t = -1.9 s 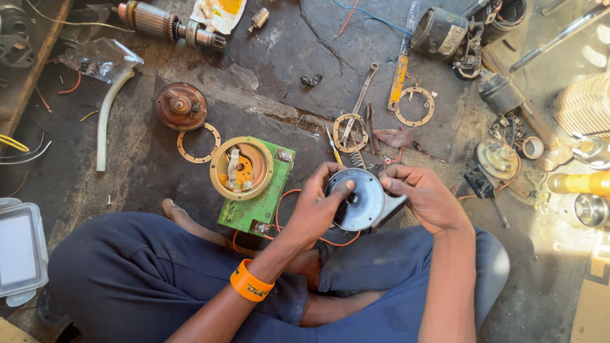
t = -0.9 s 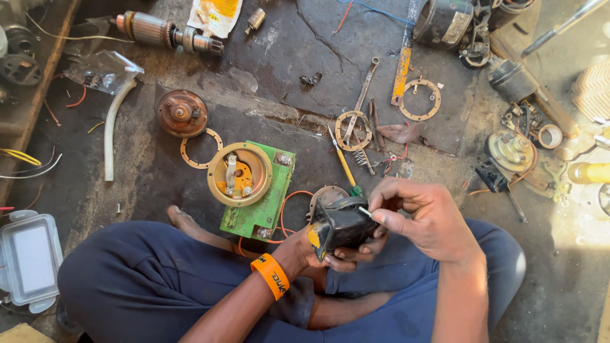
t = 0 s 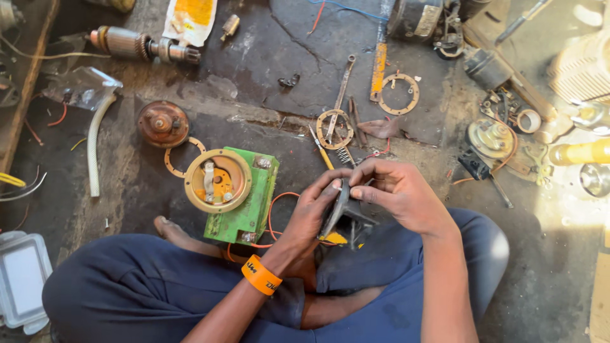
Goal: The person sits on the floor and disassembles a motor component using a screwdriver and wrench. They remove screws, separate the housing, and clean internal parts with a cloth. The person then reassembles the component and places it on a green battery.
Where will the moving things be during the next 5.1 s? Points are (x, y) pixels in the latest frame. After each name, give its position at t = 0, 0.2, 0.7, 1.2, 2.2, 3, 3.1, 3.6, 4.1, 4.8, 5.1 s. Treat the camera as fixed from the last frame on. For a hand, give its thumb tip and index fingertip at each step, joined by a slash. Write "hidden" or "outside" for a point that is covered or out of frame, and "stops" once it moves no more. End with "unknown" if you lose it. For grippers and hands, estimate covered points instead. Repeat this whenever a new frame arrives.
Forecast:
black round horn housing: (343, 212) (352, 206) (352, 218) (306, 159) (303, 156) (335, 170) (336, 171) (334, 166) (307, 137) (316, 148) (320, 149)
small silver screw: hidden hidden (356, 195) (289, 139) (286, 137) (324, 151) (325, 152) (320, 147) (289, 124) (290, 128) (296, 132)
small silver screw: hidden hidden hidden hidden hidden hidden hidden (385, 150) (342, 165) hidden hidden
left hand: (337, 185)/(351, 179) (349, 194)/(351, 180) (358, 198)/(359, 191) (292, 153)/(286, 133) (292, 148)/(285, 133) (331, 169)/(318, 151) (332, 169)/(319, 150) (325, 160)/(318, 142) (285, 135)/(307, 130) (298, 140)/(301, 124) (300, 142)/(311, 131)
right hand: (357, 191)/(354, 183) (368, 187)/(365, 177) (370, 186)/(369, 179) (326, 197)/(325, 183) (333, 175)/(334, 149) (396, 172)/(392, 163) (397, 170)/(392, 163) (399, 143)/(397, 132) (350, 171)/(346, 162) (347, 173)/(344, 162) (346, 175)/(341, 163)

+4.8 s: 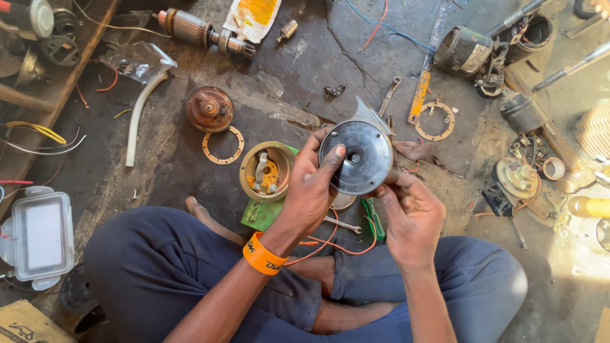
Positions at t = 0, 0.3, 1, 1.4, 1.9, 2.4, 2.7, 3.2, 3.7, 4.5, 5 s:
black round horn housing: (356, 157) (358, 159) (366, 172) (367, 176) (367, 168) (374, 167) (381, 161) (375, 159) (352, 164) (381, 191) (376, 189)
tan paper gasket ring: (435, 121) (435, 121) (435, 121) (435, 121) (435, 121) (435, 121) (435, 121) (435, 121) (435, 121) (435, 123) (450, 122)
small silver screw: (335, 134) (338, 139) hidden hidden (341, 159) (351, 164) (358, 153) (355, 144) (338, 145) (369, 171) (363, 169)
small silver screw: hidden hidden (370, 187) (370, 192) (389, 181) (399, 176) (403, 172) (395, 176) (366, 186) (390, 218) (387, 212)
left hand: (341, 147)/(344, 132) (342, 149)/(352, 141) (348, 171)/(359, 176) (352, 166)/(362, 173) (354, 163)/(350, 156) (366, 175)/(349, 161) (375, 172)/(356, 147) (374, 177)/(352, 141) (353, 180)/(339, 141) (380, 207)/(369, 164) (371, 207)/(365, 166)
right hand: (380, 187)/(378, 175) (379, 188)/(376, 176) (378, 195)/(381, 186) (378, 198)/(384, 192) (392, 192)/(408, 175) (405, 181)/(407, 169) (410, 179)/(412, 169) (401, 183)/(404, 173) (373, 194)/(377, 185) (444, 126)/(457, 129) (484, 121)/(486, 111)

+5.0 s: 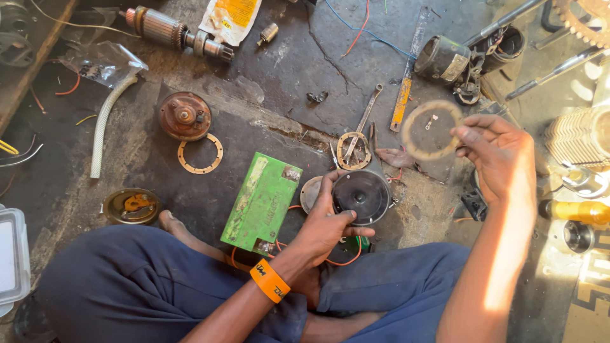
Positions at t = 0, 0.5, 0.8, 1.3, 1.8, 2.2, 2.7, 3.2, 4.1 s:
black round horn housing: (360, 196) (361, 188) (362, 187) (358, 187) (356, 185) (355, 184) (356, 184) (355, 184) (366, 189)
tan paper gasket ring: (432, 131) (366, 183) (369, 184) (360, 187) (358, 187) (356, 186) (357, 186) (355, 184) (364, 194)
left hand: (355, 215)/(348, 174) (366, 223)/(344, 167) (363, 218)/(347, 167) (369, 223)/(343, 165) (370, 219)/(340, 163) (365, 213)/(338, 164) (365, 212)/(342, 162) (365, 209)/(340, 161) (361, 188)/(356, 167)
right hand: (464, 129)/(465, 120) (396, 170)/(391, 165) (397, 172)/(392, 167) (392, 181)/(391, 180) (388, 181)/(388, 180) (388, 183)/(388, 182) (380, 196)/(388, 183) (376, 195)/(383, 167) (376, 177)/(390, 150)

